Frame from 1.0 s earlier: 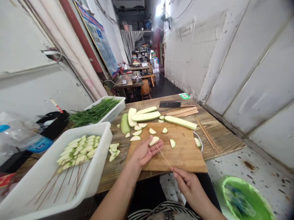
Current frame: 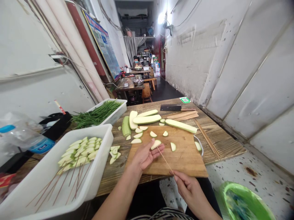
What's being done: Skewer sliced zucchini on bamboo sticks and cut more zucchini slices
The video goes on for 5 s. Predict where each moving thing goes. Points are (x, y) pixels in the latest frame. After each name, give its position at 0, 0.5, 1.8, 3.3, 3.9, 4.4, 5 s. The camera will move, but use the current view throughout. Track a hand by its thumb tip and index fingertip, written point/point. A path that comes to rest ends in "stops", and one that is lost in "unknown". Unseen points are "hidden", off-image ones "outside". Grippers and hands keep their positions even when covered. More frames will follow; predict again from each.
bamboo skewer: (166, 161) (167, 162) (168, 163) (170, 150) (169, 153) (164, 157) (160, 162)
half-moon zucchini slice: (156, 144) (158, 145) (163, 146) (176, 159) (173, 162) (169, 168) (166, 173)
half-moon zucchini slice: (136, 141) (136, 141) (136, 141) (136, 141) (137, 141) (146, 140) (151, 143)
left hand: (156, 140)/(157, 142) (158, 141)/(161, 143) (162, 141)/(164, 144) (174, 152)/(177, 156) (139, 140)/(135, 139) (146, 141)/(146, 141) (149, 143)/(152, 143)
right hand: (174, 177)/(168, 174) (174, 177)/(167, 176) (173, 179)/(168, 181) (174, 166)/(172, 173) (175, 168)/(170, 173) (171, 174)/(167, 180) (169, 179)/(165, 185)

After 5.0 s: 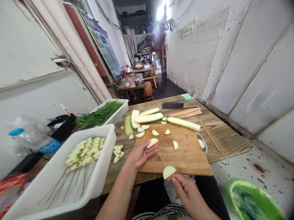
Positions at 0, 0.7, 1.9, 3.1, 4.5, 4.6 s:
bamboo skewer: (163, 161) (164, 161) (166, 162) (166, 160) (171, 164) (170, 163)
half-moon zucchini slice: (153, 142) (155, 143) (157, 144) (161, 144) (169, 154) (168, 153)
left hand: (151, 142)/(154, 141) (153, 142)/(156, 140) (155, 142)/(158, 141) (160, 140)/(161, 142) (165, 148)/(167, 149) (166, 149)/(168, 150)

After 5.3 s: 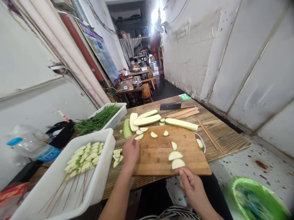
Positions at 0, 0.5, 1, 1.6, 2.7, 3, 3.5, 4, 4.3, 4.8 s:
bamboo skewer: (176, 159) (174, 160) (167, 166) (167, 170) (168, 169) (169, 167) (170, 168) (170, 169) (171, 167) (175, 160)
half-moon zucchini slice: (178, 164) (175, 165) (169, 171) (170, 175) (170, 174) (171, 172) (172, 173) (172, 174) (173, 172) (177, 165)
half-moon zucchini slice: (175, 156) (172, 156) (165, 162) (165, 166) (166, 165) (167, 163) (168, 164) (168, 164) (170, 163) (174, 157)
half-moon zucchini slice: (139, 137) (140, 136) (153, 143) (153, 144) (157, 147) (160, 146) (161, 146) (163, 148) (167, 152) (171, 150)
left hand: (141, 139)/(140, 135) (142, 138)/(140, 134) (151, 139)/(155, 141) (152, 141)/(154, 141) (158, 143)/(160, 145) (157, 141)/(162, 143) (159, 143)/(162, 142) (160, 146)/(164, 144) (164, 149)/(168, 148) (159, 143)/(159, 140)
right hand: (179, 170)/(175, 174) (177, 171)/(173, 175) (172, 178)/(168, 184) (172, 182)/(168, 188) (171, 180)/(168, 187) (172, 179)/(169, 184) (173, 179)/(170, 185) (173, 180)/(170, 186) (174, 178)/(170, 184) (179, 172)/(174, 178)

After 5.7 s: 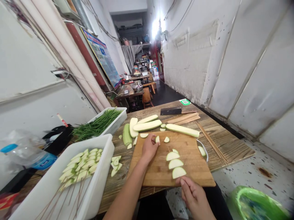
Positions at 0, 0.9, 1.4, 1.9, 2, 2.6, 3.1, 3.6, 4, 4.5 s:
bamboo skewer: (177, 167) (171, 176) stops
half-moon zucchini slice: (179, 172) (173, 182) stops
half-moon zucchini slice: (175, 164) (169, 171) stops
half-moon zucchini slice: (172, 156) (165, 164) (165, 163) (165, 165) (165, 164) (165, 164) stops
half-moon zucchini slice: (158, 139) (157, 148) (158, 148) (158, 149) (158, 149) (161, 151) (163, 150) (163, 151) (164, 153) (164, 154)
left hand: (159, 142)/(156, 137) (157, 147)/(158, 145) (159, 147)/(160, 146) (158, 147)/(159, 147) (158, 147)/(159, 147) (162, 148)/(163, 148) (161, 146)/(164, 148) (163, 148)/(165, 148) (163, 149)/(165, 150) (164, 151)/(167, 153)
right hand: (180, 180)/(177, 186) (175, 190)/(172, 196) (176, 189)/(173, 195) (176, 190)/(172, 196) (176, 190)/(172, 197) (175, 189)/(171, 196) (175, 187)/(171, 194) (176, 189)/(172, 197) stops

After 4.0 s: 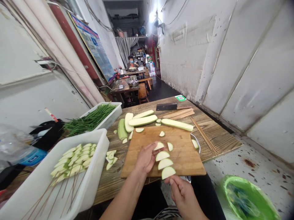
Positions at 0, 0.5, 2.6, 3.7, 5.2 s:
half-moon zucchini slice: (140, 130) (140, 130) (140, 130) (142, 129) (150, 147)
bamboo skewer: hidden hidden hidden (209, 121) (163, 165)
left hand: (159, 143)/(160, 143) (160, 144)/(162, 146) (114, 132)/(114, 132) (143, 135)/(145, 130) (150, 144)/(152, 140)
right hand: (169, 179)/(166, 186) (169, 179)/(166, 186) (212, 142)/(210, 140) (210, 133)/(210, 134) (176, 186)/(169, 178)

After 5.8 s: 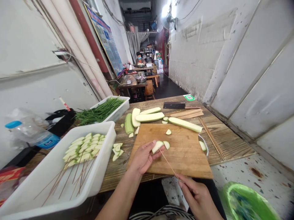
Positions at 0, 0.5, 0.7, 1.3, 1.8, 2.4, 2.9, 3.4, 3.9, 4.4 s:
half-moon zucchini slice: (158, 147) (159, 148) (161, 148) (164, 145) (166, 147) (167, 148) (171, 152) (180, 157) (190, 159) (186, 161)
bamboo skewer: (169, 164) (170, 165) (171, 166) (171, 162) (171, 163) (172, 165) (175, 164) (181, 163) (186, 151) (181, 151)
left hand: (157, 142)/(160, 142) (159, 142)/(162, 143) (161, 143)/(163, 143) (161, 140)/(165, 141) (164, 143)/(167, 144) (165, 144)/(168, 144) (169, 146)/(171, 146) (180, 152)/(183, 155) (160, 139)/(159, 137) (136, 131)/(137, 134)
right hand: (180, 185)/(173, 176) (180, 185)/(173, 176) (180, 184)/(173, 176) (176, 174)/(170, 172) (175, 174)/(170, 173) (177, 179)/(170, 175) (178, 174)/(172, 172) (183, 172)/(178, 171) (191, 167)/(186, 167) (187, 168)/(182, 169)

